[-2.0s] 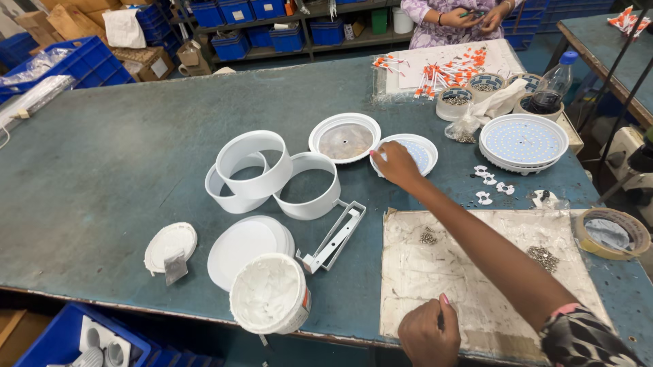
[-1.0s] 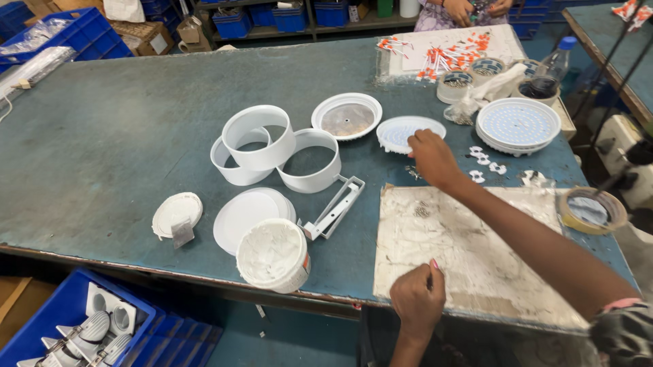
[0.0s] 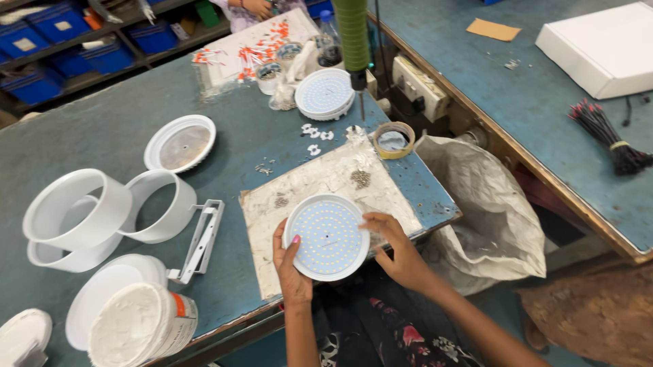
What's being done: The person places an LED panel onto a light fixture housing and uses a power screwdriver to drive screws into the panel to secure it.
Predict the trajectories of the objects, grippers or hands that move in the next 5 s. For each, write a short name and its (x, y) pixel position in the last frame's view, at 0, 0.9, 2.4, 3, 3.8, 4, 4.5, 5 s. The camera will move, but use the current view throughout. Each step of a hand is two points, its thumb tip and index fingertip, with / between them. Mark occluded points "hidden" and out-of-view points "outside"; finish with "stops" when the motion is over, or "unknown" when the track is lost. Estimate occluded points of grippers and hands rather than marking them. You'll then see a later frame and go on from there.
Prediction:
green power screwdriver: (353, 36) (353, 36) (353, 36) (353, 36) (366, 62) (357, 99) (359, 142) (336, 174)
small metal screw: hidden hidden hidden hidden hidden (272, 198) (359, 229) (360, 234)
left hand: (299, 238)/(288, 220) (311, 241)/(295, 221) (317, 240)/(300, 220) (280, 223)/(272, 211) (268, 190)/(268, 191) (274, 195)/(274, 194) (359, 230)/(346, 210) (359, 239)/(342, 214)
right hand: (375, 252)/(361, 227) (355, 236)/(353, 211) (359, 248)/(357, 215) (355, 221)/(355, 200) (378, 47)/(379, 21) (384, 62)/(389, 36) (424, 84)/(369, 113) (413, 116)/(357, 133)

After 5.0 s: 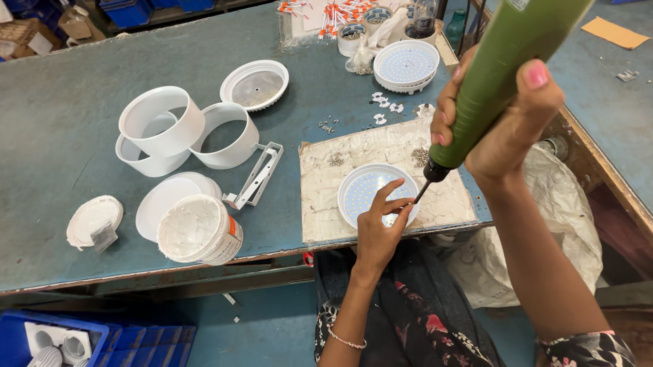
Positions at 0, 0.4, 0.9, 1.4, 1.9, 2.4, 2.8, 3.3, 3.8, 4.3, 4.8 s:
green power screwdriver: (495, 76) (482, 74) (487, 67) (470, 77) (450, 94) (450, 92) (438, 91) (434, 91) (466, 77) (502, 76) (508, 93)
small metal screw: (414, 203) (404, 196) (401, 189) (402, 186) (400, 191) (398, 188) (397, 188) hidden hidden hidden hidden
small metal screw: hidden hidden hidden hidden hidden hidden hidden hidden hidden (363, 185) (410, 210)
left hand: (412, 208)/(401, 179) (407, 200)/(396, 171) (403, 192)/(391, 161) (405, 187)/(404, 163) (386, 197)/(405, 172) (396, 215)/(388, 180) (398, 222)/(384, 184) (374, 192)/(370, 179) (328, 162)/(326, 161) (364, 179)/(362, 179) (408, 213)/(402, 210)
right hand: (548, 66)/(458, 89) (526, 78)/(447, 93) (543, 65)/(461, 84) (495, 81)/(447, 90) (462, 97)/(430, 100) (461, 100)/(429, 99) (447, 101)/(417, 100) (447, 95)/(415, 97) (494, 82)/(444, 94) (559, 85)/(478, 99) (590, 106)/(488, 109)

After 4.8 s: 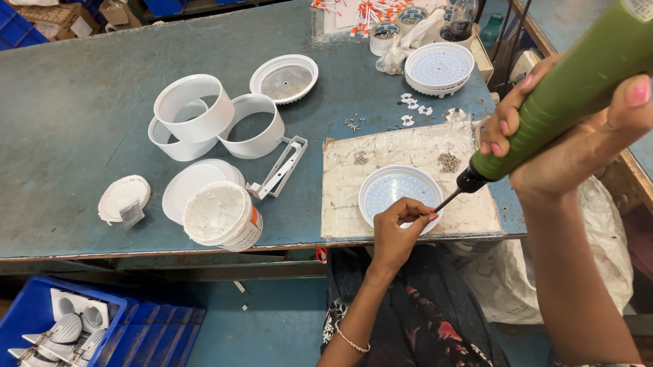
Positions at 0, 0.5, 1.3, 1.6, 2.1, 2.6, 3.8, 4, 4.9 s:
green power screwdriver: (559, 97) (548, 105) (515, 128) (491, 142) (489, 145) (467, 147) (506, 119) (516, 116) (565, 119)
small metal screw: (434, 212) (434, 215) (422, 221) (418, 223) (417, 224) (411, 224) hidden hidden (403, 212)
left hand: (431, 216)/(426, 211) (436, 217)/(427, 205) (401, 221)/(426, 202) (400, 231)/(424, 208) (365, 195)/(354, 181) (366, 192)/(370, 182) (394, 212)/(365, 180) (419, 233)/(409, 207) (389, 209)/(398, 207)
right hand: (646, 114)/(530, 114) (627, 123)/(515, 120) (540, 147)/(475, 140) (503, 160)/(458, 151) (504, 164)/(457, 152) (478, 165)/(441, 149) (535, 140)/(470, 138) (549, 134)/(476, 134) (652, 157)/(527, 130)

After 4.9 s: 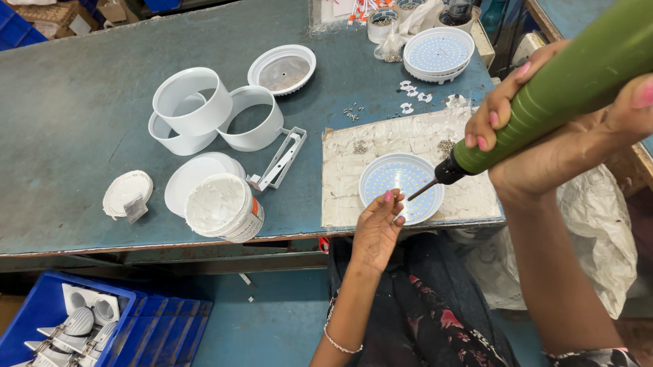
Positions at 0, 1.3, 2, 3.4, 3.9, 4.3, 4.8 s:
green power screwdriver: (561, 92) (571, 95) (502, 103) (465, 133) (487, 99) (524, 104) (534, 118)
small metal screw: hidden hidden hidden hidden hidden (353, 150) (396, 197)
left hand: (387, 195)/(396, 192) (401, 201)/(410, 206) (368, 170)/(360, 186) (365, 171)/(358, 187) (358, 172)/(354, 185) (353, 153)/(351, 149) (396, 199)/(391, 194)
right hand: (649, 125)/(524, 106) outside/(533, 109) (520, 128)/(464, 123) (468, 157)/(434, 146) (518, 127)/(458, 124) (573, 123)/(503, 113) (606, 119)/(517, 121)

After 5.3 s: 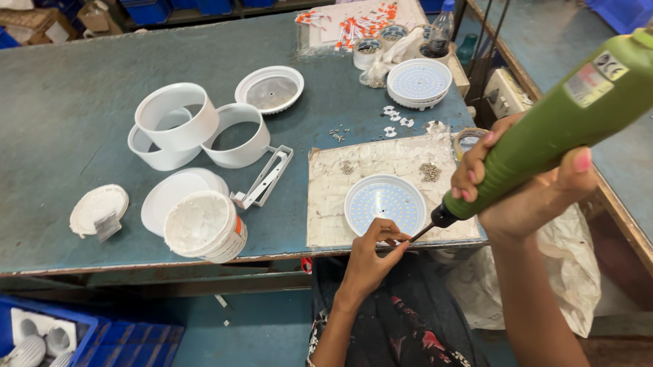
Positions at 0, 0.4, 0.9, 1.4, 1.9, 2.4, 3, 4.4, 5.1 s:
green power screwdriver: (541, 133) (543, 131) (459, 115) (402, 98) (400, 102) (377, 99) (395, 97) (523, 116) (524, 117)
small metal screw: (408, 242) (412, 242) (379, 209) (372, 192) (373, 193) (375, 194) hidden hidden hidden
left hand: (406, 245)/(394, 230) (411, 245)/(396, 230) (374, 211)/(367, 186) (363, 212)/(373, 174) (365, 211)/(370, 178) (359, 198)/(348, 214) (358, 198)/(349, 213) (402, 237)/(396, 228) (408, 242)/(382, 222)
right hand: (597, 164)/(494, 157) (591, 157)/(490, 151) (484, 135)/(426, 126) (407, 98)/(386, 101) (404, 103)/(384, 106) (352, 109)/(364, 103) (367, 106)/(378, 106) (470, 141)/(473, 128) (469, 149)/(472, 134)

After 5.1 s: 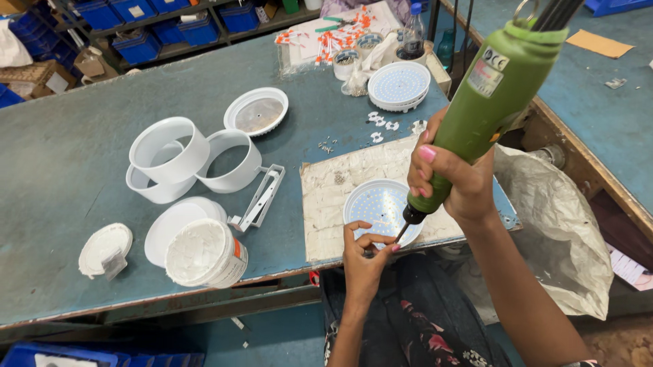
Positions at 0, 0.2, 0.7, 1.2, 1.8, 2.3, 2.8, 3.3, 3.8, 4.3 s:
green power screwdriver: (474, 114) (462, 117) (379, 137) (362, 137) (343, 141) (343, 141) (327, 155) (331, 157) (329, 163) (334, 154)
small metal screw: (396, 243) (385, 237) (358, 228) (355, 228) (352, 230) stops
left hand: (397, 244)/(370, 227) (387, 242)/(367, 226) (342, 241)/(345, 207) (347, 245)/(348, 211) (348, 207)/(344, 223) (348, 207)/(344, 223) (346, 210)/(344, 222) stops
right hand: (428, 151)/(431, 135) (420, 150)/(421, 133) (346, 159)/(355, 150) (334, 160)/(343, 158) (320, 163)/(330, 162) (319, 165)/(329, 163) (310, 180)/(316, 166) (313, 183)/(318, 168) (313, 189)/(319, 173) (317, 182)/(325, 174)

